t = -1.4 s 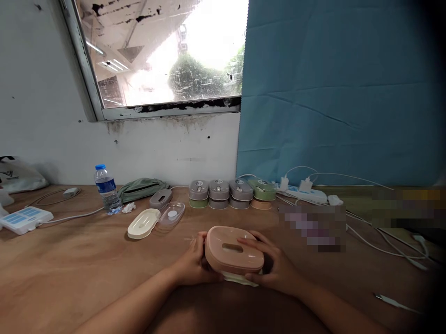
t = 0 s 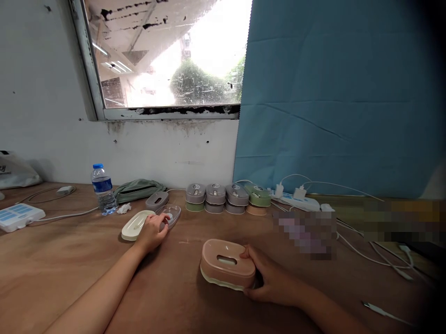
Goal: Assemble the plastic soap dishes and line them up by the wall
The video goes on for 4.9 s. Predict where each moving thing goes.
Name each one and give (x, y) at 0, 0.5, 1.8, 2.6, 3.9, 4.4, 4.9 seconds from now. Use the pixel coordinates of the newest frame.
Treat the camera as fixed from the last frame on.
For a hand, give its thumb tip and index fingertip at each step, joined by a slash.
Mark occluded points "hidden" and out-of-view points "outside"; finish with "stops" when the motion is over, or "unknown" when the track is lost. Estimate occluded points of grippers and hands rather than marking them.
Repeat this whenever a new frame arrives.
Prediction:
clear plastic lid with sticker: (169, 215) (168, 214) (170, 219) (173, 215) (195, 225) (206, 232) (216, 252)
left hand: (167, 224)/(170, 221) (166, 219)/(166, 217) (170, 227)/(173, 225) (167, 224)/(170, 221) (182, 225)/(184, 225) (203, 258)/(200, 232) (194, 246)/(220, 244)
right hand: (251, 292)/(242, 262) (249, 291)/(241, 259) (253, 292)/(232, 256) (249, 288)/(232, 255) (246, 289)/(230, 256) (243, 285)/(230, 254) (232, 301)/(230, 260)

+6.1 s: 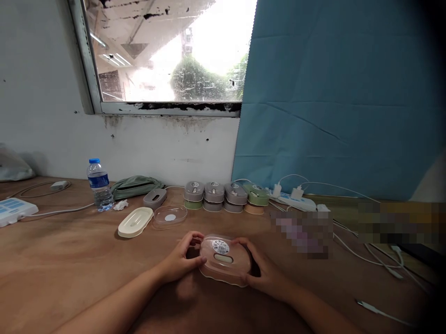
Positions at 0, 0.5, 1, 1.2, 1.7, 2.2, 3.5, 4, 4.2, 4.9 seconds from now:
pink soap dish with cream base: (224, 263) (226, 261) (228, 263) (230, 258) (241, 236) (238, 240) (177, 222) (172, 213) (172, 211) (174, 195)
clear plastic lid with sticker: (224, 252) (225, 253) (228, 254) (232, 249) (242, 227) (236, 230) (176, 214) (172, 206) (173, 205) (176, 191)
clear plastic lid with sticker: (170, 217) (173, 217) (175, 225) (185, 235) (223, 279) (216, 291) stops
left hand: (206, 259)/(207, 239) (177, 227)/(179, 216) (176, 232)/(180, 228) (184, 243)/(190, 238) (203, 282)/(211, 285) (192, 268)/(203, 261) (183, 235)/(178, 215) (161, 225)/(174, 215) (170, 228)/(174, 215) (180, 213)/(174, 200)
right hand: (242, 276)/(235, 245) (240, 283)/(238, 250) (246, 294)/(239, 249) (245, 287)/(246, 246) (246, 255)/(257, 229) (242, 254)/(248, 229) (211, 240)/(203, 231) (232, 258)/(231, 256) stops

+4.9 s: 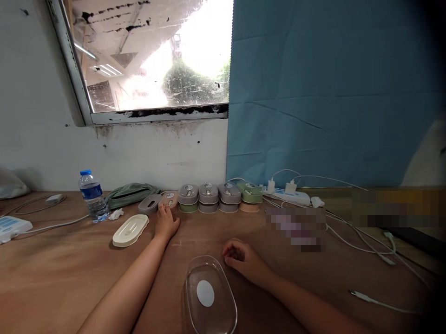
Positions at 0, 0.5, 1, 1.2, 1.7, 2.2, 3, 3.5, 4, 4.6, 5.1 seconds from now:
clear plastic lid with sticker: (208, 295) (208, 295) (209, 295) (212, 290) (237, 232) (236, 232) (237, 230) (239, 231) (239, 230) (237, 231) (232, 223)
cream soap dish base: (130, 230) (130, 230) (131, 228) (132, 227) (165, 229) (203, 269) (203, 269) (203, 269) (203, 269) (203, 269) (207, 257)
gray slotted soap dish insert: (149, 204) (149, 204) (149, 204) (149, 204) (149, 204) (149, 204) (146, 209) (140, 200) (198, 245) (203, 266) (207, 256)
left hand: (175, 217)/(168, 205) (170, 215)/(165, 204) (148, 232)/(137, 217) (143, 231)/(125, 221) (167, 241)/(158, 224) (179, 241)/(179, 223) (152, 216)/(141, 207) (145, 210)/(134, 206) (182, 265)/(186, 236) (181, 291)/(195, 252) (193, 278)/(195, 241)
right hand: (227, 260)/(226, 257) (226, 264)/(224, 263) (238, 326)/(222, 300) (245, 326)/(227, 291) (237, 245)/(245, 245) (235, 247)/(241, 246) (237, 251)/(232, 255) (238, 252)/(233, 255) (240, 251)/(234, 251) (240, 247)/(234, 245) (246, 230)/(245, 233)

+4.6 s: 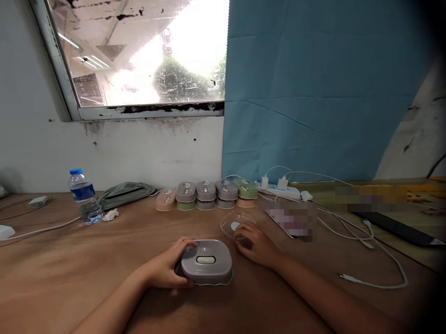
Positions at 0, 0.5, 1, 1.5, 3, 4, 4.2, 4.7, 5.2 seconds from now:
clear plastic lid with sticker: (237, 225) (233, 218) (223, 240) (221, 244) (211, 246) stops
cream soap dish base: (206, 263) (210, 252) (211, 251) (211, 251) hidden hidden hidden hidden (210, 254)
gray slotted soap dish insert: (206, 262) (210, 251) stops
left hand: (186, 287)/(198, 248) (196, 274)/(197, 237) (199, 268)/(198, 234) (196, 262)/(200, 240) (199, 262)/(205, 258) (197, 267)/(194, 232) (196, 270)/(194, 230) (197, 268)/(196, 231) (197, 266)/(195, 233)
right hand: (240, 241)/(234, 240) (247, 224)/(245, 227) (240, 228)/(237, 227) (230, 239)/(226, 226) (232, 269)/(215, 248) (235, 272)/(215, 259) (233, 271)/(215, 260) (227, 275)/(220, 233) (227, 270)/(221, 234)

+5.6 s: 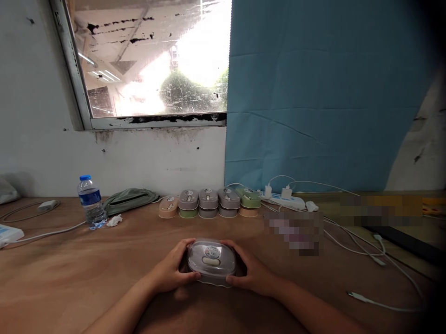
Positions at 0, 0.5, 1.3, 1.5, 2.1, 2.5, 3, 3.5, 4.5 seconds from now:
clear plastic lid with sticker: (211, 255) (212, 256) (212, 256) (212, 257) (213, 270) (208, 262) (149, 204) (165, 194) (171, 195)
cream soap dish base: (211, 263) (212, 263) (211, 264) (211, 265) (212, 279) (206, 269) hidden hidden hidden
gray slotted soap dish insert: (211, 263) (212, 262) (211, 263) (212, 264) (213, 278) (207, 268) (150, 207) (165, 199) (170, 200)
left hand: (197, 278)/(196, 241) (195, 278)/(196, 243) (195, 278)/(196, 243) (195, 282)/(196, 246) (195, 313)/(200, 254) (193, 297)/(199, 247) (160, 214)/(139, 207) (172, 204)/(157, 196) (178, 211)/(165, 195)
right hand: (229, 282)/(222, 244) (231, 287)/(222, 244) (231, 288)/(223, 246) (233, 290)/(223, 247) (238, 303)/(223, 254) (234, 290)/(223, 241) (231, 272)/(224, 251) (232, 275)/(225, 262) (231, 275)/(224, 263)

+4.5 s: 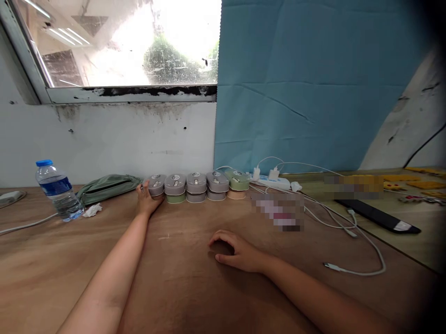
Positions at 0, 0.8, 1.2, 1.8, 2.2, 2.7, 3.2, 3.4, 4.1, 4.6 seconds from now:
left hand: (163, 197)/(149, 181) (155, 194)/(138, 185) (181, 235)/(178, 241) (185, 242)/(180, 249) (184, 243)/(179, 250) (184, 244)/(179, 250) (184, 244)/(179, 250) (184, 245)/(179, 252) (148, 195)/(140, 191) (157, 193)/(148, 181)
right hand: (217, 258)/(210, 247) (219, 240)/(217, 238) (224, 232)/(228, 234) (238, 212)/(246, 220) (241, 213)/(254, 221) (232, 223)/(241, 225) (232, 222)/(243, 225) (232, 222)/(242, 225) (230, 224)/(237, 227) (230, 225)/(237, 228)

